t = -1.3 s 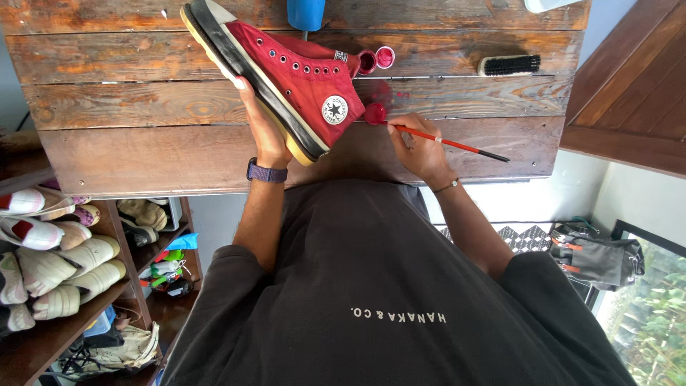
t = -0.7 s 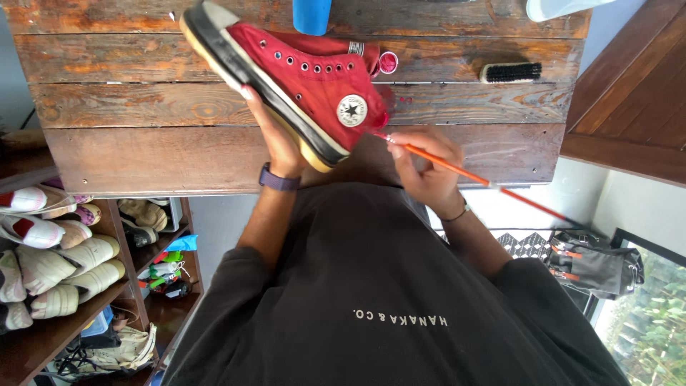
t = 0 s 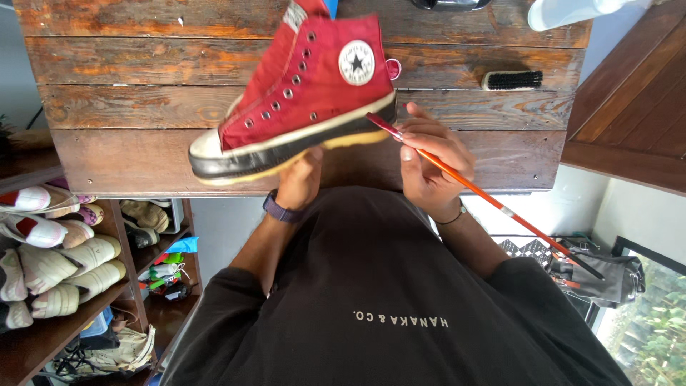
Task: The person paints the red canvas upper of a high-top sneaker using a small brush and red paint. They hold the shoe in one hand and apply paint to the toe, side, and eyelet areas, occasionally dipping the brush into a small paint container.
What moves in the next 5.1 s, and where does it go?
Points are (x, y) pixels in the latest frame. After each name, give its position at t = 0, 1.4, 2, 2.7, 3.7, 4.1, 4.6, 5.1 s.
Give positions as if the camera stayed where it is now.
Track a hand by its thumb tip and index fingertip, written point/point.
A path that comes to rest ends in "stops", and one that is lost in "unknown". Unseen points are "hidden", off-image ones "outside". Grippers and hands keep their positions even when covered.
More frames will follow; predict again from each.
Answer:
red high-top sneaker: (305, 103) (307, 130) (307, 131) (309, 132) (298, 125) (316, 108) (340, 110) (340, 111)
long orange paintbrush: (482, 194) (459, 210) (481, 209) (445, 210) (522, 161) (489, 80) (464, 84) (478, 88)
left hand: (319, 154)/(306, 134) (326, 176)/(322, 149) (327, 178)/(318, 150) (327, 180)/(319, 151) (289, 160)/(289, 129) (286, 120)/(294, 79) (313, 115)/(323, 67) (314, 115)/(323, 67)
right hand: (404, 148)/(402, 139) (388, 150)/(381, 147) (409, 148)/(399, 147) (375, 149)/(366, 146) (420, 157)/(416, 152) (382, 135)/(379, 127) (369, 143)/(370, 143) (368, 145)/(366, 142)

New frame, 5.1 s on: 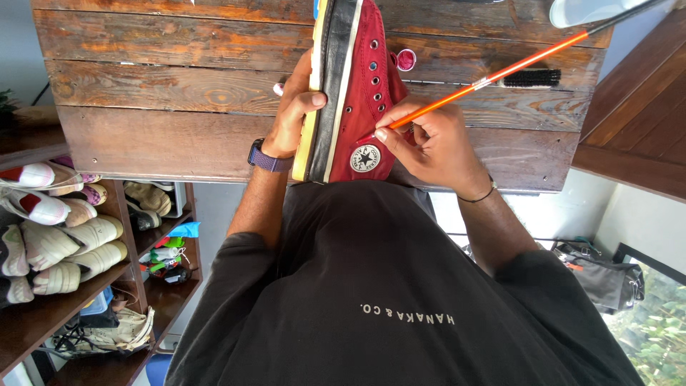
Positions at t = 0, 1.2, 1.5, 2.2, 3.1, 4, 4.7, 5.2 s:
red high-top sneaker: (352, 94) (332, 90) (311, 84) (314, 87) (331, 91) (329, 89) (325, 88) (323, 89)
long orange paintbrush: (498, 75) (558, 94) (483, 107) (481, 116) (503, 80) (517, 127) (522, 152) (510, 153)
left hand: (325, 97)/(335, 47) (306, 97)/(309, 52) (288, 92)/(289, 55) (292, 95)/(292, 59) (303, 95)/(308, 50) (302, 93)/(302, 45) (297, 95)/(298, 50) (296, 95)/(297, 50)
right hand: (379, 131)/(377, 127) (459, 104)/(465, 105) (415, 115)/(417, 117) (422, 115)/(424, 116) (390, 114)/(396, 112) (395, 122)/(402, 121) (392, 131)/(402, 123) (393, 125)/(402, 121)

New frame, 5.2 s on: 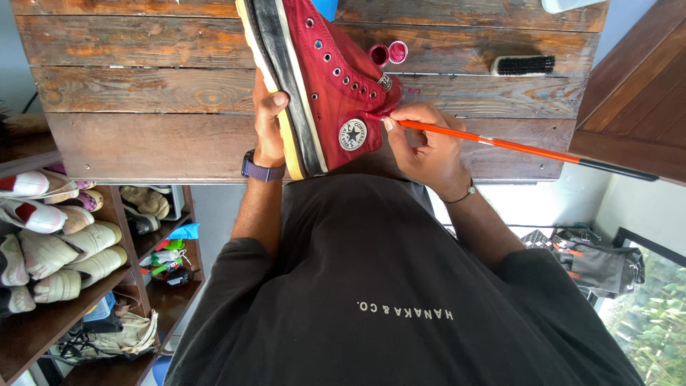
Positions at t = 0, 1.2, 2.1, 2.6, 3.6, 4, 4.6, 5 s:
red high-top sneaker: (313, 86) (314, 89) (315, 88) (316, 86) (283, 54) (284, 55) (293, 52) (299, 58)
long orange paintbrush: (504, 145) (516, 133) (479, 190) (480, 176) (437, 132) (451, 142) (503, 188) (482, 209)
left hand: (285, 94)/(284, 47) (287, 100)/(288, 62) (286, 95)/(283, 50) (287, 90)/(287, 51) (260, 77)/(263, 58) (264, 80)/(258, 59) (270, 79)/(267, 57) (275, 88)/(273, 53)
right hand: (385, 120)/(395, 116) (392, 121)/(403, 113) (387, 134)/(381, 130) (393, 129)/(386, 125) (395, 113)/(391, 111) (402, 122)/(397, 119) (415, 139)/(415, 136) (385, 151)/(380, 147)

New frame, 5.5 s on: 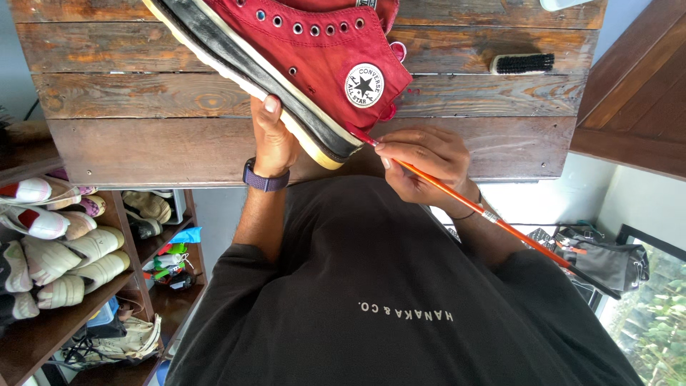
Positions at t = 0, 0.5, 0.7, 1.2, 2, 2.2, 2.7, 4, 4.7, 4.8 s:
red high-top sneaker: (295, 62) (292, 59) (293, 59) (293, 60) (302, 62) (318, 73) (335, 83) (340, 90) (344, 94) (344, 94)
long orange paintbrush: (482, 210) (486, 218) (487, 221) (488, 220) (523, 158) (537, 61) (486, 62) (468, 56) (492, 67) (487, 71)
left hand: (267, 90)/(270, 60) (263, 86)/(269, 56) (266, 87)/(268, 55) (267, 88)/(268, 54) (268, 85)/(264, 51) (280, 76)/(292, 48) (300, 67)/(323, 59) (308, 71)/(325, 72) (313, 82)/(322, 52) (313, 83)/(323, 51)
right hand: (384, 154)/(377, 152) (390, 156)/(383, 156) (393, 158)/(386, 158) (396, 159)/(388, 159) (413, 142)/(406, 138) (413, 127)/(406, 122) (383, 122)/(377, 125) (370, 124)/(369, 128) (374, 123)/(374, 126) (376, 132)/(379, 139)

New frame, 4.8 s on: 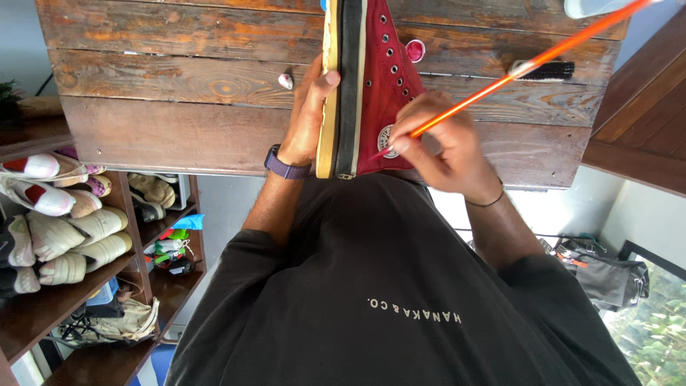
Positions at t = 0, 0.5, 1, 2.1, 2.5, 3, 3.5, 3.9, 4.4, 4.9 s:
red high-top sneaker: (364, 88) (366, 89) (362, 88) (360, 88) (361, 89) (362, 93) (355, 89) (361, 91) (359, 88) (335, 71)
long orange paintbrush: (517, 72) (519, 94) (516, 153) (515, 169) (523, 139) (525, 147) (515, 166) (522, 128) (524, 148) (590, 148)
left hand: (335, 74)/(345, 43) (335, 76)/(357, 46) (328, 74)/(351, 55) (324, 76)/(346, 58) (325, 78)/(349, 56) (327, 81)/(350, 67) (314, 76)/(336, 56) (323, 80)/(345, 63) (323, 81)/(345, 64) (307, 88)/(314, 61)
right hand: (396, 128)/(398, 135) (389, 141)/(389, 148) (384, 143)/(386, 144) (386, 144)/(386, 144) (384, 145)/(386, 145) (392, 119)/(389, 118) (383, 156)/(382, 154) (382, 139)/(381, 140) (391, 114)/(388, 113) (468, 140)/(457, 135)

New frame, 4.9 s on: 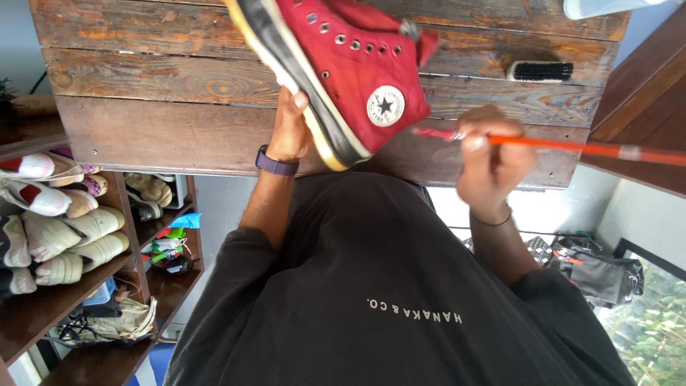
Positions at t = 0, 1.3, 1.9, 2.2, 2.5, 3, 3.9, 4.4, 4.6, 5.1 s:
red high-top sneaker: (332, 69) (311, 69) (317, 65) (313, 66) (311, 66) (311, 65) (312, 63) (320, 61) (321, 60) (312, 57)
long orange paintbrush: (590, 149) (481, 138) (518, 186) (506, 195) (509, 197) (523, 210) (533, 205) (520, 221) (524, 221) (553, 164)
left hand: (304, 85)/(311, 58) (328, 103)/(315, 68) (331, 109)/(312, 70) (331, 116)/(307, 74) (331, 116)/(309, 73) (330, 113)/(307, 73) (333, 114)/(310, 69) (341, 111)/(321, 70) (342, 110)/(321, 69) (339, 99)/(316, 60)
right hand: (467, 140)/(456, 134) (424, 119)/(423, 118) (408, 137)/(408, 129) (389, 135)/(385, 130) (393, 137)/(387, 132) (406, 144)/(401, 144) (413, 141)/(408, 145) (414, 138)/(409, 139) (413, 134)/(407, 138) (439, 117)/(432, 120)

